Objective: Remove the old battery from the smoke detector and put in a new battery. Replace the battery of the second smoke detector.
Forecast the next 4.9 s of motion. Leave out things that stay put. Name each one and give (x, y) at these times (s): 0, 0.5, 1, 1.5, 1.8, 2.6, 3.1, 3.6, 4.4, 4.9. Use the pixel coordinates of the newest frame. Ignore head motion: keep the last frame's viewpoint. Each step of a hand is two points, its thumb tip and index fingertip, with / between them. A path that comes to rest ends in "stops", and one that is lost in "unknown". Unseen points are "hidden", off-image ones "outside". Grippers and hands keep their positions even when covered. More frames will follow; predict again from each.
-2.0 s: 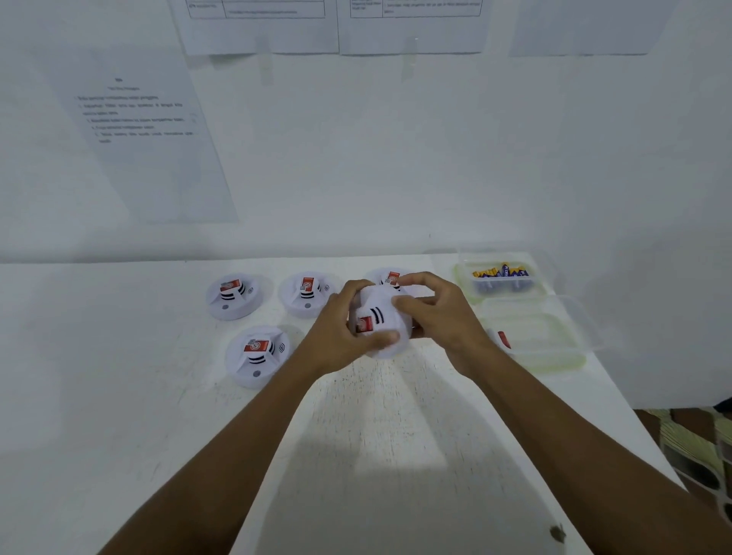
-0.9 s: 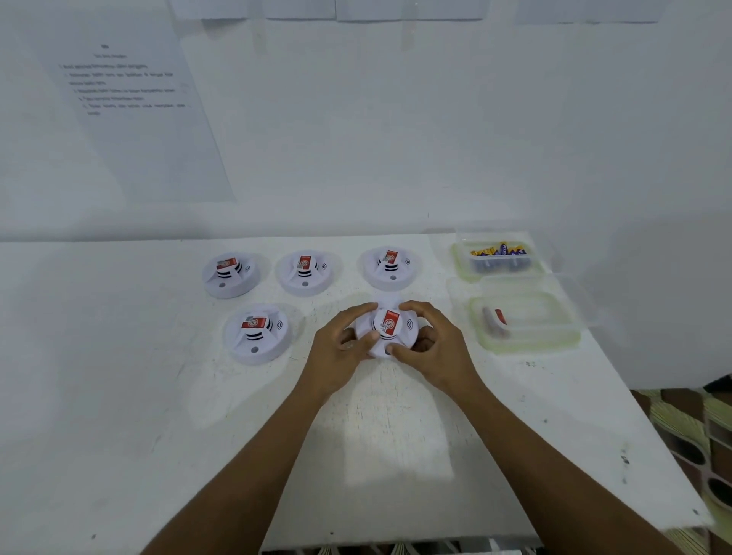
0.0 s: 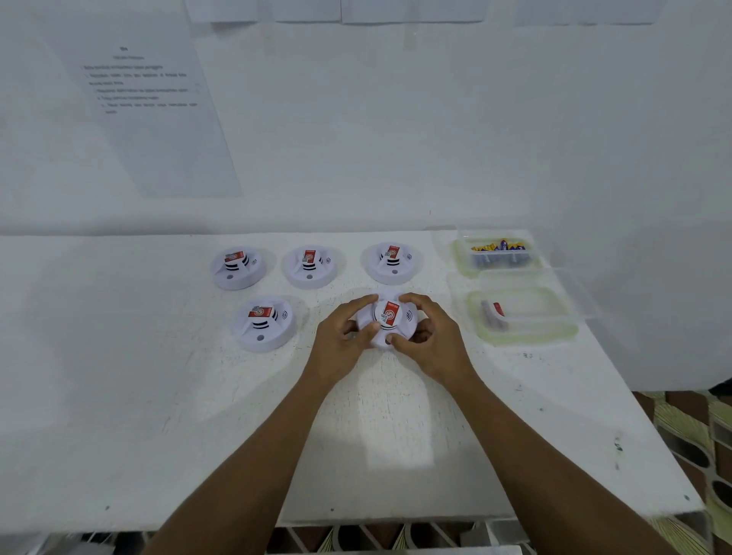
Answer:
round white smoke detector: (388, 320) (389, 321) (389, 321) (389, 321) (390, 322) (390, 322) (389, 323) (391, 323) (372, 319) (372, 319)
round white smoke detector: (263, 323) (263, 323) (263, 323) (263, 323) (263, 323) (263, 323) (263, 323) (263, 323) (263, 323) (245, 323)
left hand: (379, 321)/(375, 297) (377, 323)/(375, 298) (376, 322)/(373, 297) (375, 322)/(374, 297) (375, 322)/(374, 296) (376, 323)/(374, 297) (381, 324)/(376, 297) (381, 324)/(380, 298) (293, 328)/(282, 292) (247, 346)/(245, 304)
right hand: (386, 337)/(399, 300) (401, 324)/(399, 299) (402, 324)/(401, 300) (402, 324)/(401, 300) (402, 323)/(402, 300) (403, 323)/(404, 300) (402, 326)/(403, 301) (401, 328)/(404, 300) (349, 307)/(350, 281) (270, 345)/(262, 306)

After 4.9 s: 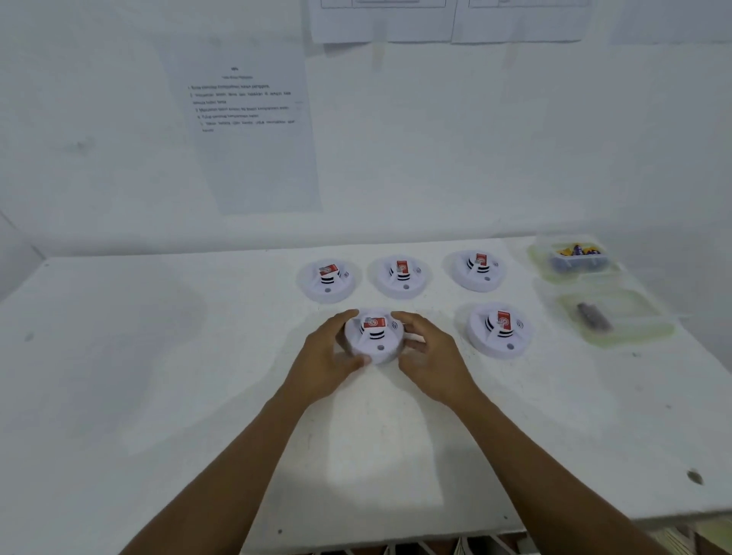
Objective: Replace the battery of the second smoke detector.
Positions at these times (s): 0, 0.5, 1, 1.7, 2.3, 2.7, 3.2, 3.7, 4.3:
round white smoke detector: (374, 335) (393, 314) (405, 317) (398, 308) (400, 307) (379, 317) (342, 330) (378, 321) (529, 295)
white plastic back plate: hidden (393, 313) (405, 316) (400, 306) (400, 305) (415, 302) (405, 333) stops
red and black battery: hidden hidden hidden hidden hidden (369, 302) (331, 313) (370, 303) (536, 276)
red and black battery: hidden hidden hidden hidden hidden (372, 309) (336, 322) (373, 312) (519, 286)
left hand: (371, 359)/(358, 316) (405, 361)/(371, 289) (417, 363)/(401, 286) (415, 345)/(393, 284) (418, 342)/(394, 282) (394, 359)/(374, 290) (355, 374)/(337, 298) (386, 365)/(377, 288) (529, 338)/(529, 266)
right hand: (401, 356)/(388, 318) (420, 316)/(426, 274) (430, 316)/(423, 284) (389, 319)/(399, 275) (394, 325)/(393, 276) (398, 311)/(394, 258) (413, 320)/(396, 293) (404, 314)/(403, 293) (539, 293)/(537, 277)

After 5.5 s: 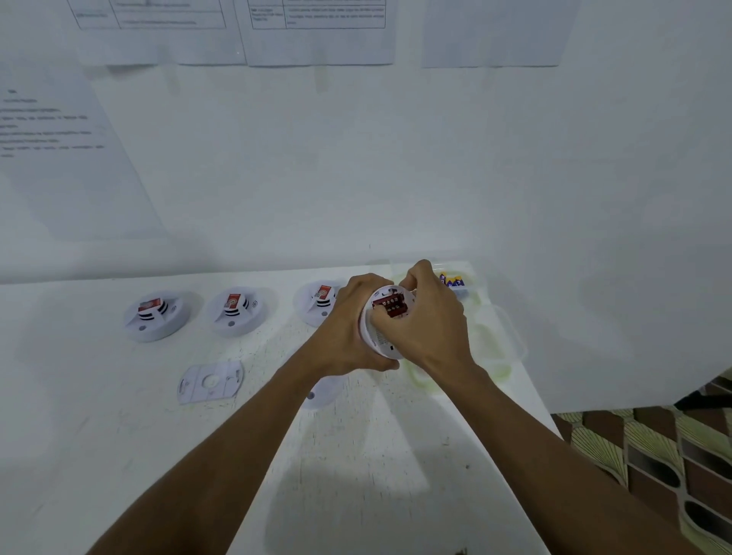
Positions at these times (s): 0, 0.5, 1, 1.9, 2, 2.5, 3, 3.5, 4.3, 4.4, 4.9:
round white smoke detector: (390, 320) (406, 321) (422, 323) (397, 320) (399, 319) (409, 320) (414, 316) (407, 313) (390, 301) (391, 301) (380, 286)
red and black battery: (389, 301) (405, 306) (418, 325) (439, 353) stops
red and black battery: (395, 310) (408, 314) (417, 316) (394, 310) (396, 309) (405, 310) (411, 307) (406, 302) (451, 349) (448, 354) (448, 354)
left hand: (403, 360)/(387, 286) (425, 356)/(419, 283) (440, 355)/(425, 285) (408, 361)/(397, 288) (413, 359)/(403, 284) (426, 350)/(413, 284) (428, 350)/(416, 288) (424, 339)/(410, 275) (402, 339)/(386, 270) (403, 339)/(387, 271) (393, 324)/(376, 256)
right hand: (376, 308)/(406, 290) (396, 314)/(399, 298) (429, 296)/(427, 285) (449, 311)/(442, 312) (440, 300)/(434, 300) (427, 312)/(417, 301) (433, 308)/(425, 298) (428, 302)/(422, 297) (447, 341)/(449, 333) (445, 345)/(446, 340) (427, 278)/(423, 274)

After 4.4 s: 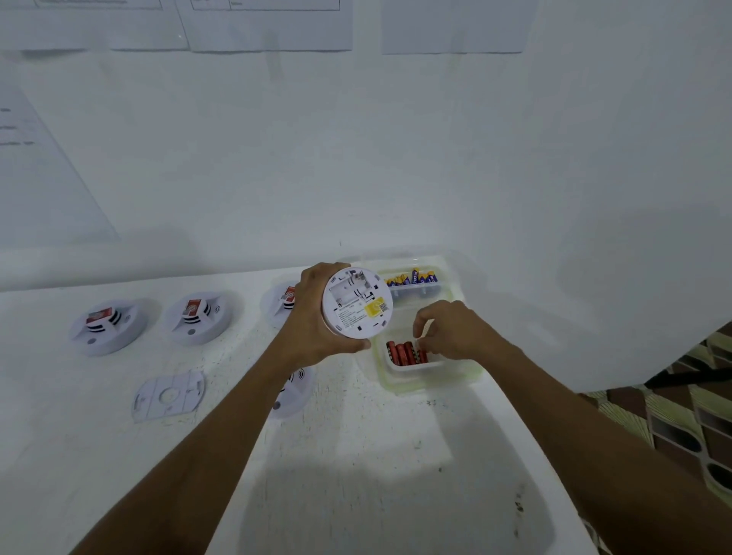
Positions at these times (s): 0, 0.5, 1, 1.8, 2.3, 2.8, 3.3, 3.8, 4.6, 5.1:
round white smoke detector: (357, 302) (346, 287) (340, 290) (353, 287) (357, 287) (341, 282) (341, 280) (348, 283) (349, 311) (235, 333)
blue and yellow battery: hidden hidden (386, 282) (363, 271) (352, 279) (336, 275) (336, 273) (344, 275) (354, 297) (230, 324)
blue and yellow battery: hidden hidden hidden hidden hidden hidden hidden (378, 244) (345, 289) (226, 312)
left hand: (371, 342)/(352, 271) (360, 326)/(341, 256) (355, 324)/(336, 261) (372, 324)/(353, 255) (375, 321)/(355, 257) (355, 322)/(334, 254) (355, 312)/(336, 256) (365, 315)/(346, 256) (371, 346)/(347, 276) (251, 375)/(238, 287)
right hand: (417, 345)/(417, 340) (398, 275)/(393, 271) (383, 283)/(386, 278) (374, 260)/(377, 259) (370, 275)/(368, 269) (401, 263)/(397, 259) (382, 289)/(381, 280) (383, 244)/(383, 239) (325, 299)/(348, 255) (245, 307)/(264, 271)

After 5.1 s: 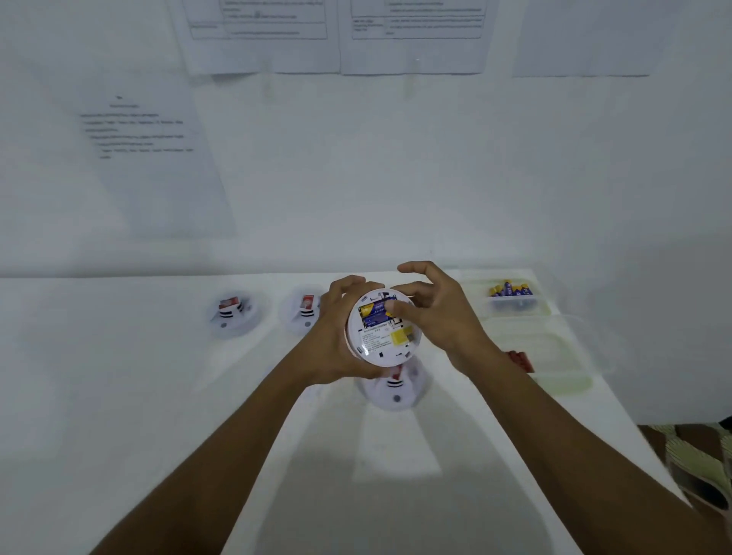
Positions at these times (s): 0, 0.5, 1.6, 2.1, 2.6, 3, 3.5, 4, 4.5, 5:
round white smoke detector: (383, 327) (225, 354) (259, 351) (270, 343) (269, 338) (252, 334) (250, 347) (249, 361) (254, 369) (261, 377)
white plastic back plate: (294, 380) (294, 380) (313, 334) (284, 340) (273, 335) (261, 332) hidden hidden hidden hidden
blue and yellow battery: (379, 318) (222, 342) (256, 340) hidden hidden hidden hidden hidden hidden hidden
blue and yellow battery: (375, 308) (220, 333) (253, 331) hidden hidden hidden hidden hidden hidden hidden
left hand: (396, 367)/(387, 285) (226, 403)/(227, 314) (274, 394)/(256, 310) (283, 387)/(274, 314) (270, 355)/(265, 312) (256, 362)/(263, 308) (241, 339)/(240, 311) (230, 354)/(235, 328) (241, 371)/(243, 342) (247, 380)/(249, 351)
right hand: (386, 304)/(399, 273) (292, 366)/(290, 339) (332, 320)/(335, 300) (296, 332)/(290, 322) (248, 347)/(273, 316) (244, 330)/(264, 312) (261, 317)/(273, 294) (250, 376)/(265, 340) (246, 387)/(268, 344) (257, 395)/(273, 354)

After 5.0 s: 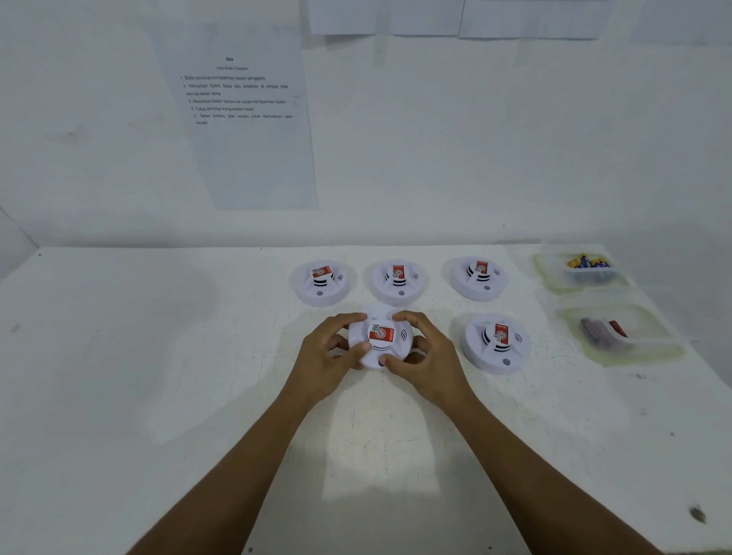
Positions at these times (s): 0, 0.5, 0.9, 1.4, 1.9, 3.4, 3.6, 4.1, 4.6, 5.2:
right hand: (381, 356)/(393, 317) (381, 358)/(393, 320) (394, 346)/(393, 319) (395, 344)/(394, 319) (394, 346)/(392, 319) (396, 347)/(394, 320) (395, 347)/(394, 321) stops

